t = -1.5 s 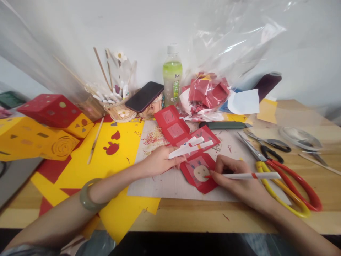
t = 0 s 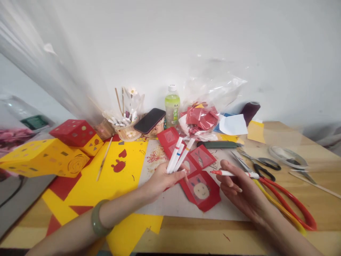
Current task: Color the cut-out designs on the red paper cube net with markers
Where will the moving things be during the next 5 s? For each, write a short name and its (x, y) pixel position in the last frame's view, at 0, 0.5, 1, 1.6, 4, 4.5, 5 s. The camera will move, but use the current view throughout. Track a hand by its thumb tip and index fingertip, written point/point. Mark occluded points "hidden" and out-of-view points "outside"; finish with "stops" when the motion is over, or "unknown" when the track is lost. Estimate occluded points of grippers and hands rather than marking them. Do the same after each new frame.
white marker with red band: (235, 174) (261, 137) (241, 131) (264, 132) (220, 183) (265, 158) (230, 160)
bunch of white markers: (178, 156) (166, 148) (168, 149) (169, 149) (180, 161) (164, 143) (155, 138)
left hand: (187, 171)/(186, 171) (174, 155)/(173, 164) (176, 157)/(173, 169) (176, 157)/(174, 171) (191, 176)/(187, 182) (174, 155)/(177, 156) (163, 146)/(162, 147)
right hand: (223, 162)/(229, 175) (235, 133)/(243, 136) (230, 132)/(234, 133) (242, 134)/(250, 137) (208, 170)/(207, 185) (237, 152)/(229, 149) (222, 164)/(217, 159)

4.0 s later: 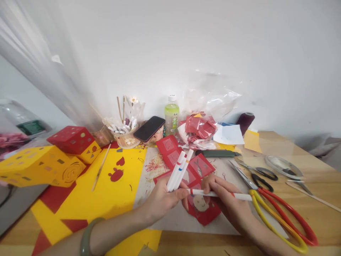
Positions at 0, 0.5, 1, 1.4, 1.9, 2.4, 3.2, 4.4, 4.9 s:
red paper cube net: (190, 174) (190, 174) (190, 174) (184, 179) (195, 182) (202, 187) (202, 187) (204, 203) (222, 166)
white marker with red band: (218, 194) (260, 170) (227, 170) (224, 165) (244, 168) (261, 185) (187, 154) (171, 138) (167, 138)
bunch of white markers: (179, 171) (163, 152) (154, 146) (155, 147) (157, 148) (176, 162) (171, 151) (157, 145) (151, 150)
left hand: (190, 187)/(186, 193) (173, 164)/(175, 165) (162, 154)/(161, 155) (161, 156)/(162, 156) (164, 157)/(166, 158) (185, 176)/(188, 171) (178, 162)/(176, 168) (169, 151)/(169, 151) (168, 156)/(167, 155)
right hand: (206, 181)/(206, 196) (234, 163)/(226, 160) (220, 174)/(215, 169) (213, 168)/(214, 168) (228, 170)/(229, 171) (253, 173)/(228, 180) (221, 162)/(216, 160) (217, 175)/(212, 174) (239, 139)/(236, 145)

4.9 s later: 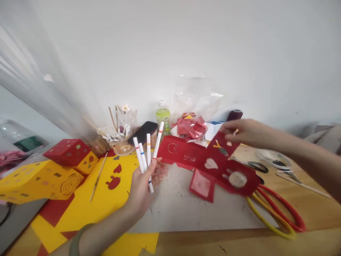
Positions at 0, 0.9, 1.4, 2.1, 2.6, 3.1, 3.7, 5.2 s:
red paper cube net: (211, 164) (185, 167) (182, 168) (182, 174) (185, 166) (182, 164) stops
white marker with red band: (158, 142) (152, 159) (231, 211) (259, 232) (234, 232) (208, 182) (213, 195) (212, 194)
bunch of white markers: (143, 155) (128, 176) (195, 206) (175, 246) (188, 239) (186, 240) stops
left hand: (159, 159)/(159, 158) (144, 182)/(147, 190) (207, 225)/(214, 238) (159, 228)/(173, 228) (177, 216)/(180, 210) (176, 216)/(177, 214) stops
right hand: (224, 137)/(223, 142) (160, 186)/(156, 183) (199, 207)/(197, 223) (224, 217)/(217, 212) (213, 218)/(201, 206) (185, 180)/(192, 183) (191, 187)/(197, 193) (191, 189)/(197, 194)

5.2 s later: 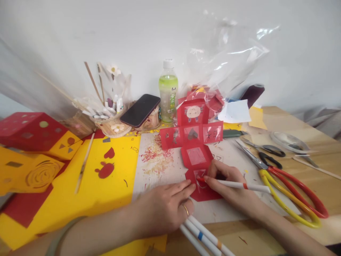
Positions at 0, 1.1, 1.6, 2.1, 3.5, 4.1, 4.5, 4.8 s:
white marker with red band: (237, 185) (239, 187) (242, 188) (255, 202) (257, 201) (250, 199) (250, 197) (256, 201)
right hand: (206, 177)/(215, 184) (208, 181)/(218, 186) (211, 183)/(221, 187) (216, 188)/(228, 197) (217, 181)/(228, 191) (217, 179)/(226, 188) (216, 177)/(226, 187) (218, 182)/(229, 192)

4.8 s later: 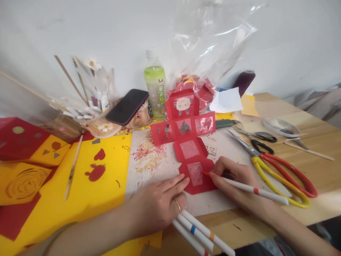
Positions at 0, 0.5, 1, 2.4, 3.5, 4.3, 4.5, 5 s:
white marker with red band: (248, 188) (242, 185) (238, 185) (238, 187) (238, 184) (237, 184) (238, 183) (247, 182)
right hand: (211, 173)/(222, 182) (206, 173)/(215, 179) (203, 173)/(210, 180) (204, 173)/(213, 181) (206, 169)/(213, 177) (206, 168)/(214, 176) (207, 168)/(214, 176) (208, 166)/(219, 175)

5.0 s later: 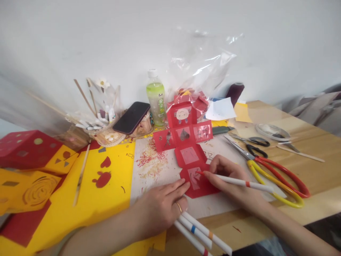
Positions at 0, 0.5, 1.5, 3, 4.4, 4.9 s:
white marker with red band: (240, 183) (226, 183) (226, 184) (231, 188) (236, 181) (234, 179)
right hand: (205, 170)/(216, 177) (201, 175)/(207, 181) (198, 176)/(206, 183) (205, 185)/(213, 187) (209, 173)/(218, 180) (208, 171)/(216, 178)

